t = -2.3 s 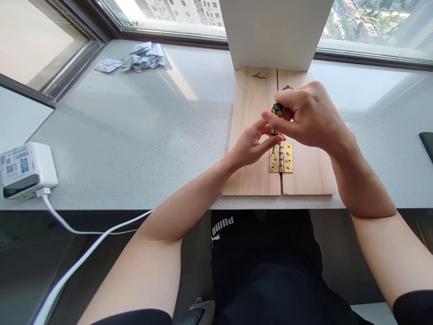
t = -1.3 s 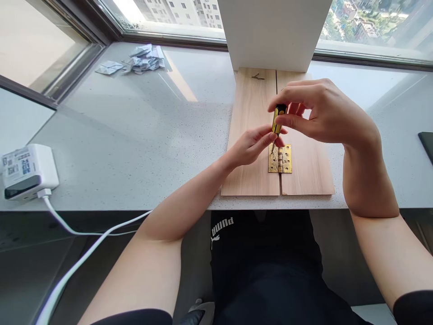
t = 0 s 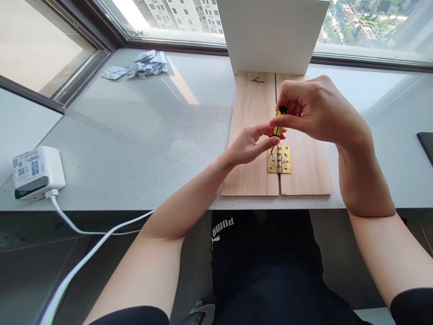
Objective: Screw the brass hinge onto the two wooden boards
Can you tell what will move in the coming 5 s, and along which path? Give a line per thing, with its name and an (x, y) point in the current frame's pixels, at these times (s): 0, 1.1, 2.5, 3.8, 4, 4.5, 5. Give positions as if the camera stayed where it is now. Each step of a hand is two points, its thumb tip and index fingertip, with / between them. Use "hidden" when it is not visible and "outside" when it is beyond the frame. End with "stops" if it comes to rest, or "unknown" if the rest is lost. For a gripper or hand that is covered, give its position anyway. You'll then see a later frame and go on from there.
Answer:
left hand: (283, 142)/(284, 136) (282, 133)/(272, 119) (283, 132)/(283, 127) (291, 139)/(278, 130) (287, 136)/(283, 133) (289, 143)/(275, 130) (282, 136)/(276, 134)
right hand: (266, 124)/(289, 118) (279, 117)/(271, 120) (275, 122)/(278, 119) (258, 123)/(289, 115) (259, 130)/(285, 118) (263, 123)/(288, 117) (267, 124)/(277, 120)

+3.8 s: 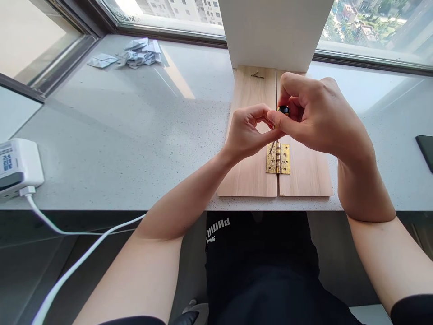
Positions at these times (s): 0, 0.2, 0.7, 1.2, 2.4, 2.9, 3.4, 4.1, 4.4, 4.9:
left hand: (292, 138)/(279, 128) (289, 135)/(284, 131) (290, 142)/(275, 128) (284, 135)/(277, 133) (288, 139)/(276, 126) (286, 141)/(279, 128) (291, 143)/(281, 136) (286, 132)/(282, 130) (290, 142)/(286, 134) (290, 133)/(289, 128)
right hand: (259, 120)/(292, 113) (260, 127)/(288, 115) (264, 121)/(291, 114) (268, 121)/(279, 118) (263, 120)/(279, 118) (254, 111)/(287, 112) (258, 125)/(280, 116) (253, 115)/(295, 118) (275, 127)/(277, 127) (258, 123)/(296, 125)

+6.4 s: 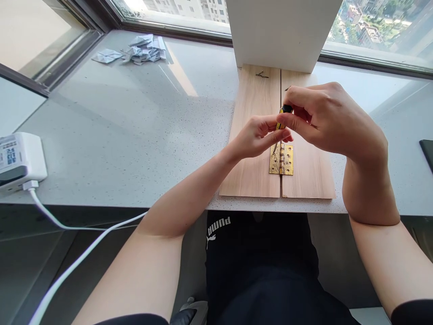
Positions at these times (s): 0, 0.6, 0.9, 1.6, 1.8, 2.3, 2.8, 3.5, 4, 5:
left hand: (292, 139)/(289, 139) (287, 134)/(284, 139) (292, 139)/(285, 144) (292, 136)/(289, 140) (291, 139)/(286, 143) (291, 135)/(286, 142) (291, 136)/(287, 140) (291, 136)/(286, 143) (289, 136)/(286, 145) (288, 126)/(286, 130)
right hand: (280, 115)/(304, 121) (273, 118)/(270, 115) (275, 123)/(273, 126) (273, 106)/(305, 120) (264, 108)/(305, 121) (277, 115)/(307, 122) (258, 109)/(302, 124) (275, 108)/(307, 119) (274, 123)/(287, 125) (262, 93)/(305, 128)

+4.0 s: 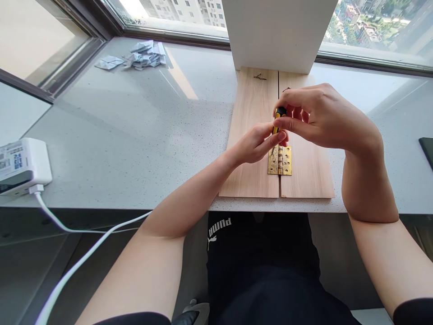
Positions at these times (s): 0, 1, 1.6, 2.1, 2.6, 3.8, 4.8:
yellow and black screwdriver: (277, 128) (275, 124) (270, 121) (276, 131) (276, 128) (275, 131) (280, 133)
left hand: (286, 136)/(284, 145) (285, 127)/(283, 130) (301, 126)/(281, 125) (286, 147)/(275, 135) (284, 141)/(276, 137) unknown
right hand: (270, 123)/(284, 125) (256, 95)/(301, 128) (246, 89)/(272, 106) (246, 100)/(260, 114) (254, 112)/(262, 116) (262, 126)/(267, 119) (278, 133)/(302, 112)

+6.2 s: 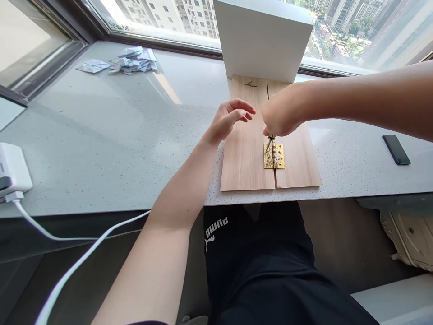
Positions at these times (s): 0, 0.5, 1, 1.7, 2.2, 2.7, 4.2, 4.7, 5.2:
yellow and black screwdriver: (271, 137) (271, 141) (271, 141) (271, 137) (268, 140) hidden (273, 135) (267, 146) (269, 137)
left hand: (246, 115)/(250, 113) (241, 102)/(234, 111) stops
right hand: (274, 133)/(284, 130) (270, 116)/(282, 131) (256, 137)/(277, 126) (265, 138)/(282, 122) (270, 117)/(269, 128) unknown

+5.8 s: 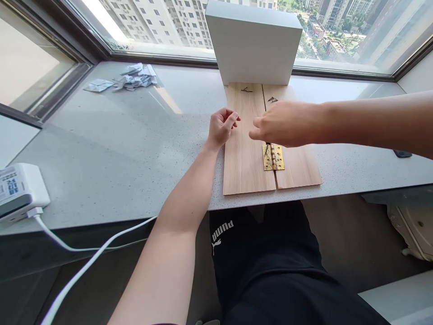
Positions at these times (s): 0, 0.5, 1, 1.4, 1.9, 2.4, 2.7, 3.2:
yellow and black screwdriver: (269, 143) (269, 144) (266, 140) (264, 136) (273, 102) (295, 106) stops
left hand: (240, 112)/(235, 120) (236, 113)/(234, 119) (239, 111)/(234, 120) (238, 111)/(234, 119) (238, 116)/(236, 121) (241, 126)/(238, 128) (243, 112)/(238, 111) (261, 105)/(260, 101)
right hand: (276, 131)/(268, 135) (257, 147)/(278, 130) unknown

